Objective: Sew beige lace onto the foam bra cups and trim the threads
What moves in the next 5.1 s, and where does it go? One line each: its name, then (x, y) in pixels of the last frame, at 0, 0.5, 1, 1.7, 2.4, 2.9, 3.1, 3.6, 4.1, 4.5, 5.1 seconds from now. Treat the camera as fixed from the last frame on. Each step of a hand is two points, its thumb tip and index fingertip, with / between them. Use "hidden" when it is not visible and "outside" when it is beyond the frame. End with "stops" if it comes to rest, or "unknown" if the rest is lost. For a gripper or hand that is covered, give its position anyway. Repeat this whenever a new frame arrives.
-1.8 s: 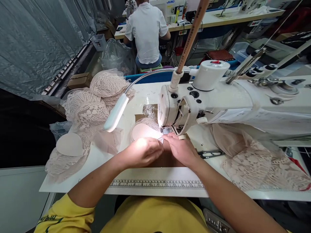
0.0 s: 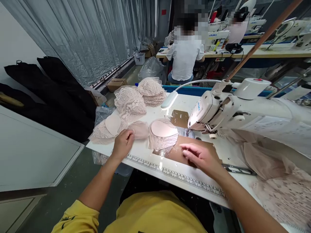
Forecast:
beige foam bra cup with lace and mesh: (163, 134) (163, 134) (164, 136) (144, 132) stops
beige foam bra cup with lace and mesh: (138, 130) (159, 164) (251, 178) (195, 198) (190, 210) (185, 194) (183, 193) (187, 190) (189, 185) (190, 179) (161, 135)
left hand: (132, 134)/(134, 134) (163, 189)/(171, 189) (167, 160)/(172, 154) (185, 215)/(190, 198) (183, 208)/(187, 169) (174, 198)/(180, 185) (171, 196)/(181, 185) (176, 178)/(178, 174) (192, 180)/(189, 179) (193, 165)/(189, 170) (158, 123)/(156, 127)
right hand: (184, 152)/(178, 147) (163, 163)/(157, 157) (197, 198)/(193, 189) (201, 202)/(196, 195) (190, 211)/(188, 206) (208, 186)/(194, 188) (197, 188)/(195, 190) (192, 186)/(192, 188) (195, 171)/(194, 176) (194, 163)/(192, 165) (210, 152)/(205, 151)

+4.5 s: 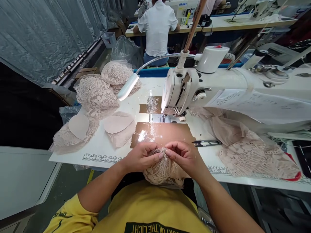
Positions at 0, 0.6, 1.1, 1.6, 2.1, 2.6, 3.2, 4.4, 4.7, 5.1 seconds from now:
beige foam bra cup with lace and mesh: (163, 168) (131, 129) (149, 126) (149, 124) (149, 121) (148, 119) (156, 145) (158, 142) (158, 144) (156, 143)
left hand: (164, 155)/(163, 159) (124, 118)/(123, 121) (160, 136)/(161, 138) (163, 128)/(166, 128) (162, 124)/(165, 123) (159, 122)/(162, 118) (155, 136)/(164, 136) (155, 120)/(159, 120) (161, 133)/(165, 128) (156, 131)/(163, 122)
right hand: (166, 151)/(166, 152) (180, 136)/(177, 135) (172, 132)/(166, 136) (171, 131)/(163, 128) (172, 130)/(163, 123) (173, 131)/(163, 125) (168, 134)/(162, 134) (172, 133)/(165, 134) (175, 132)/(166, 127) (171, 130)/(164, 127)

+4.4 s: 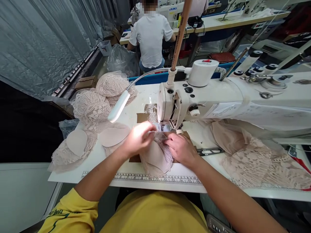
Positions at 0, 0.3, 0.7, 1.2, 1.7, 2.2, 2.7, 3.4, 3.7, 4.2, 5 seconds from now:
beige foam bra cup with lace and mesh: (156, 155) (158, 156) (156, 155) (150, 147) (148, 142) (148, 143) (148, 142) (148, 142) (148, 143) (148, 143) (146, 132)
left hand: (152, 133)/(156, 132) (159, 144)/(163, 138) (155, 142)/(161, 132) (153, 137)/(160, 130) (159, 147)/(155, 151) (156, 146)/(155, 150) (162, 153)/(165, 151) (163, 154)/(168, 150) (158, 150)/(164, 146) (154, 150)/(162, 139) (153, 136)/(161, 129)
right hand: (171, 143)/(164, 145) (174, 142)/(164, 137) (170, 140)/(163, 137) (170, 140)/(162, 136) (173, 141)/(165, 141) (172, 155)/(165, 153) (173, 157)/(164, 153) (177, 152)/(167, 149) (174, 151)/(167, 151) (172, 150)/(166, 152) (169, 140)/(163, 141)

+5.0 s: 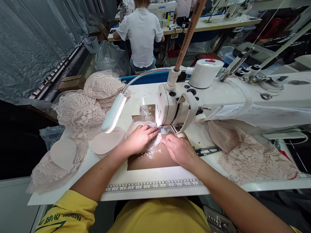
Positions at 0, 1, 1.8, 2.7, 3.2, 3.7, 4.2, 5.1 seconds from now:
beige foam bra cup with lace and mesh: (143, 136) (142, 131) (149, 150) (149, 149) (146, 145) (145, 145) (145, 144) (146, 140)
left hand: (151, 139)/(158, 132) (151, 135)/(159, 130) (155, 144)/(158, 136) (155, 143)/(159, 134) (132, 131)/(130, 137) (148, 141)/(149, 137) (148, 141)/(151, 137) (148, 136)/(149, 134)
right hand: (168, 143)/(162, 143) (169, 140)/(159, 135) (170, 139)/(161, 135) (168, 142)/(161, 140) (159, 159)/(156, 156) (164, 151)/(158, 150) (168, 146)/(161, 145) (169, 141)/(161, 135)

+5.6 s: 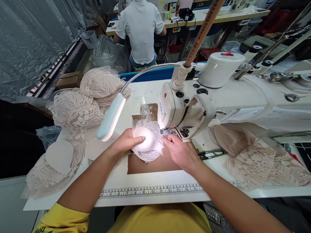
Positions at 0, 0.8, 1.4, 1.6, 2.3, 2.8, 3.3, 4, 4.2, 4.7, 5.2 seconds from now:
beige foam bra cup with lace and mesh: (147, 140) (146, 135) (146, 134) (145, 133) (145, 134) (146, 135) (143, 133) stops
left hand: (150, 138)/(150, 133) (146, 133)/(146, 127) (144, 138)/(144, 131) (138, 141)/(133, 144) (150, 150)/(150, 152) (151, 154)/(152, 153) (157, 146)/(162, 141) (159, 143)/(162, 136) (159, 142)/(162, 135) (159, 147)/(161, 141) (158, 147)/(162, 142)
right hand: (172, 144)/(162, 138) (171, 145)/(162, 142) (172, 144)/(162, 139) (174, 144)/(163, 139) (168, 151)/(158, 149) (167, 153)/(158, 151) (168, 154)/(160, 153) (171, 149)/(163, 148) (172, 146)/(162, 143) (172, 141)/(164, 135) (171, 145)/(162, 142)

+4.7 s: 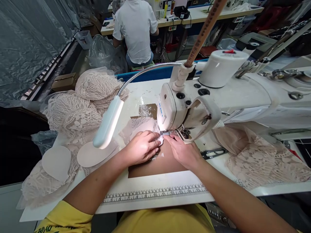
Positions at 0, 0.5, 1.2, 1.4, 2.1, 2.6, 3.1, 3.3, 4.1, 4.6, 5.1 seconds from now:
beige foam bra cup with lace and mesh: (98, 155) (98, 155) (98, 155) (98, 155) (98, 155) (91, 159) (154, 188) (155, 185) (159, 168) (157, 163) (152, 158)
beige foam bra cup with lace and mesh: (141, 134) (141, 134) (140, 130) (139, 126) (136, 122) (132, 122) stops
left hand: (159, 149)/(162, 143) (159, 148)/(162, 144) (157, 141)/(160, 134) (155, 137)/(157, 132) (138, 139)/(136, 124) (111, 161)/(113, 158) (166, 198)/(170, 192) (151, 158)/(151, 155) (162, 152)/(164, 147) (162, 151)/(162, 138) (158, 147)/(159, 137)
right hand: (173, 142)/(164, 136) (172, 146)/(162, 143) (174, 145)/(162, 137) (173, 145)/(162, 137) (174, 144)/(163, 140) (173, 145)/(164, 143) (173, 146)/(164, 142) (172, 148)/(164, 145) (169, 149)/(166, 148) (170, 147)/(163, 141) (169, 143)/(163, 136)

